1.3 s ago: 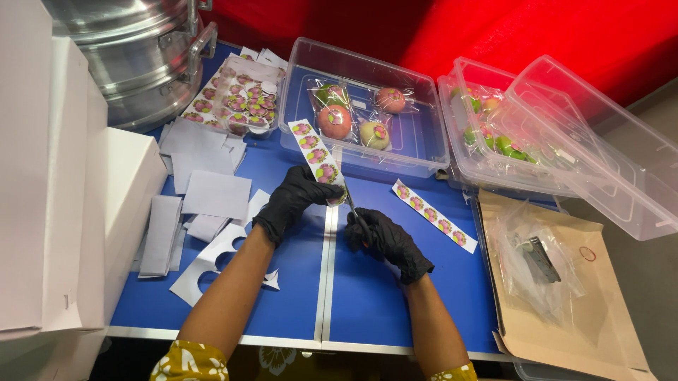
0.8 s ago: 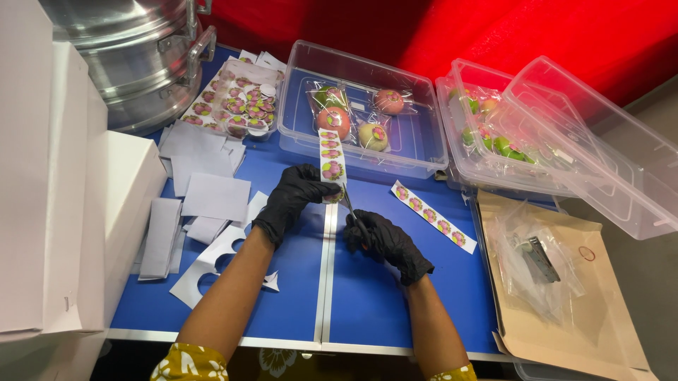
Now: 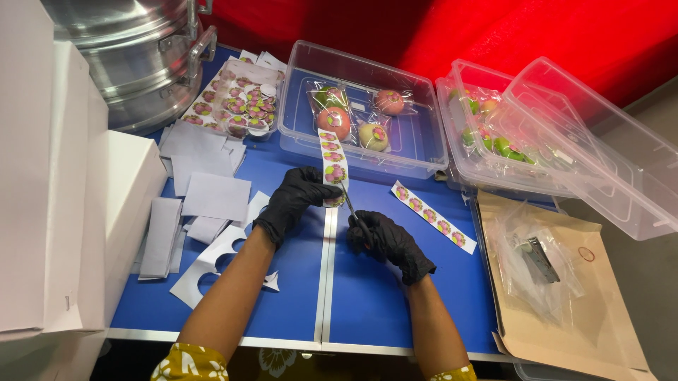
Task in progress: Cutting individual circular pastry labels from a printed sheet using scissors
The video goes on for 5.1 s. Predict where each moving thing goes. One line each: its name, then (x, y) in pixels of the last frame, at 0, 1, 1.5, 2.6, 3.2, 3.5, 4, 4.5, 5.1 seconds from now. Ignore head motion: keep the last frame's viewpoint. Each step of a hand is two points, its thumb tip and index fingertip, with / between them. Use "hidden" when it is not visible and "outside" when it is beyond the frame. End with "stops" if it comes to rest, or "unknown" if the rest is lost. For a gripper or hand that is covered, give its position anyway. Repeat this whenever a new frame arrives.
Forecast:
strip of printed round labels: (334, 162) (353, 162) (357, 161) (370, 173) (365, 188) (372, 186) (381, 200) (379, 199) (372, 206)
right hand: (342, 229)/(350, 214) (340, 223)/(339, 215) (341, 221)/(337, 221) (337, 226)/(347, 212) (339, 230)/(348, 212) (339, 223)/(348, 209) (344, 227)/(352, 210) (339, 225)/(345, 210) (349, 234)/(353, 215)

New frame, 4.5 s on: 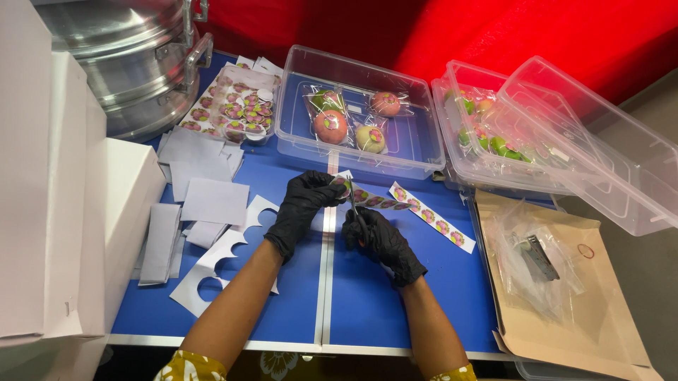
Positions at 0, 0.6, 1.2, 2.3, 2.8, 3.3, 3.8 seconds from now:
right hand: (338, 228)/(344, 213) (348, 237)/(351, 218) (343, 234)/(345, 238) (336, 236)/(345, 217) (343, 237)/(343, 228) (356, 240)/(350, 243) (353, 241)/(346, 237)

